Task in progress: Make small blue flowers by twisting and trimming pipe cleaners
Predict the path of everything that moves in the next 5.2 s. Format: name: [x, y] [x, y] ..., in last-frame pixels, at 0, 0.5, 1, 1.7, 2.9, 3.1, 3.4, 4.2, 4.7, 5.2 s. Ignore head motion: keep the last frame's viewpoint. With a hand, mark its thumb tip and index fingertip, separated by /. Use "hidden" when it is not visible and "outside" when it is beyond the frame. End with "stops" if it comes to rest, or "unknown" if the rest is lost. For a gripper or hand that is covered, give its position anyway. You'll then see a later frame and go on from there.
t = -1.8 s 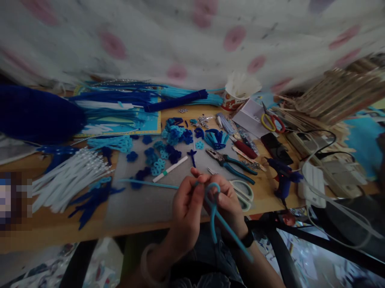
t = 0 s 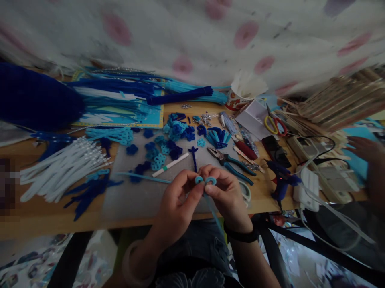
light blue pipe cleaner: [206, 182] [203, 181] [201, 187] [197, 188] [199, 193] [200, 192] [201, 188] [211, 189] [211, 182] [208, 177]
left hand: [203, 182]/[204, 188] [202, 185]/[202, 187] [201, 186]/[204, 194] [198, 189]/[198, 192] [194, 192]/[200, 199] [194, 192]/[200, 198] [203, 190]/[204, 193] [210, 191]/[211, 193] [206, 181]/[214, 185] [209, 179]/[210, 183]
right hand: [203, 187]/[208, 187] [199, 188]/[211, 188] [204, 196]/[199, 186] [205, 197]/[203, 195] [200, 189]/[207, 201] [196, 188]/[210, 199] [203, 184]/[209, 195] [215, 196]/[219, 194] [219, 178]/[217, 181] [216, 175]/[214, 180]

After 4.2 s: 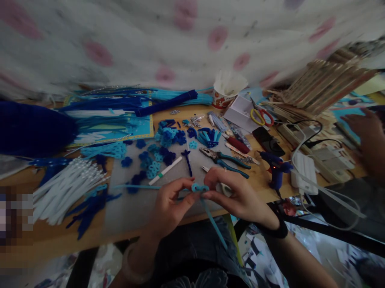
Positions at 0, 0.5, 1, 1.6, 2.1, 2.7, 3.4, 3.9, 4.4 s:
light blue pipe cleaner: [200, 189] [199, 181] [196, 177] [196, 187] [196, 189] [197, 191] [197, 183] [196, 178] [197, 184]
left hand: [200, 190]/[201, 193] [195, 182]/[203, 184] [197, 179]/[199, 183] [199, 190]/[198, 194] [198, 194]/[197, 196] [201, 194]/[201, 200] [197, 183]/[198, 187] [195, 177]/[195, 184] [200, 185]/[200, 192]
right hand: [201, 194]/[206, 192] [203, 177]/[204, 180] [200, 174]/[201, 179] [199, 173]/[201, 184] [207, 194]/[200, 190] [205, 196]/[197, 198] [197, 178]/[203, 190] [197, 181]/[200, 187] [198, 185]/[206, 189]

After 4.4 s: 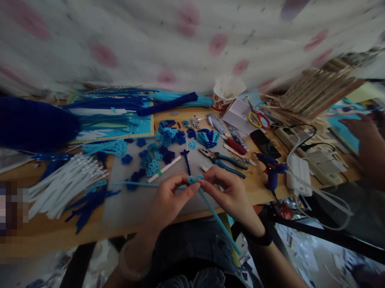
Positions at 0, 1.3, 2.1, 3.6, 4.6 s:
left hand: [198, 181]/[197, 188] [196, 176]/[193, 182] [197, 177]/[198, 185] [197, 184]/[192, 180] [199, 177]/[199, 178]
right hand: [196, 181]/[203, 186] [202, 195]/[197, 189] [205, 176]/[201, 177] [199, 176]/[199, 179] [204, 176]/[203, 182]

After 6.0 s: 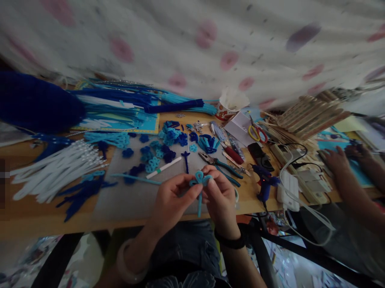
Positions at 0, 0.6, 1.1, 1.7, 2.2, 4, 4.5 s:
light blue pipe cleaner: [200, 180] [204, 182] [200, 185] [203, 187] [196, 178] [193, 184] [177, 192]
left hand: [202, 185]/[204, 185] [205, 184]/[204, 186] [204, 191]/[200, 188] [208, 191]/[202, 192] [197, 181]/[197, 182] outside [183, 201]/[178, 192]
right hand: [210, 179]/[207, 182] [212, 189]/[203, 187] [210, 189]/[200, 186] [205, 190]/[207, 192] [204, 169]/[204, 185] [191, 186]/[192, 183] [171, 193]/[178, 200]

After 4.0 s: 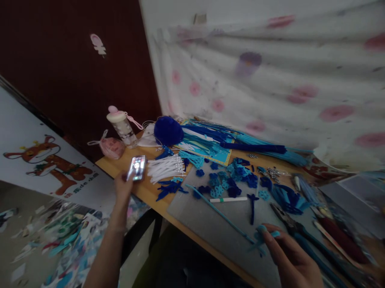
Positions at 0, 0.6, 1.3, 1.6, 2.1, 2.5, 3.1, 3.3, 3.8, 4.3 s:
light blue pipe cleaner: [263, 235] [247, 230] [257, 220] [254, 216] [253, 214] [257, 218] [265, 224] [271, 231] [278, 241] [281, 238]
left hand: [132, 168]/[129, 167] [255, 243]/[247, 230] [261, 224]/[257, 229] [254, 217]/[252, 222] [255, 217]/[253, 223] [258, 219]/[253, 224] [268, 225]/[264, 228] [274, 234]/[270, 236] [278, 244]/[269, 247] [284, 242]/[280, 247]
right hand: [261, 234]/[259, 233] [242, 226]/[244, 239] [270, 222]/[266, 233] [266, 217]/[257, 229] [256, 219]/[256, 226] [269, 219]/[270, 236] [278, 241]/[271, 232] [284, 246]/[271, 234] [292, 256]/[283, 244] [298, 258]/[287, 244]

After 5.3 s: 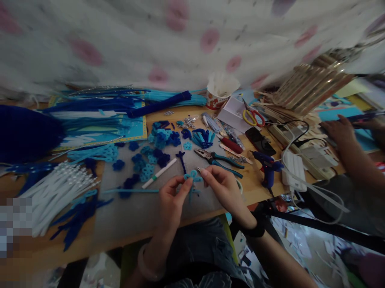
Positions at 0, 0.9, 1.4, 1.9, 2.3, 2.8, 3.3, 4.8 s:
light blue pipe cleaner: [192, 177] [191, 184] [195, 190] [182, 191] [169, 201] [168, 199] [172, 200] [167, 193]
left hand: [190, 178]/[190, 183] [191, 186]/[191, 188] [197, 190]/[195, 190] [182, 194]/[178, 195] [162, 202]/[164, 208] [160, 197]/[162, 209] [147, 209]/[160, 209] outside
right hand: [199, 169]/[204, 184] [200, 182]/[196, 186] [203, 190]/[199, 193] [182, 205]/[179, 197] [170, 218]/[177, 218] [167, 210]/[176, 218] [167, 207]/[177, 220] [161, 197]/[172, 210]

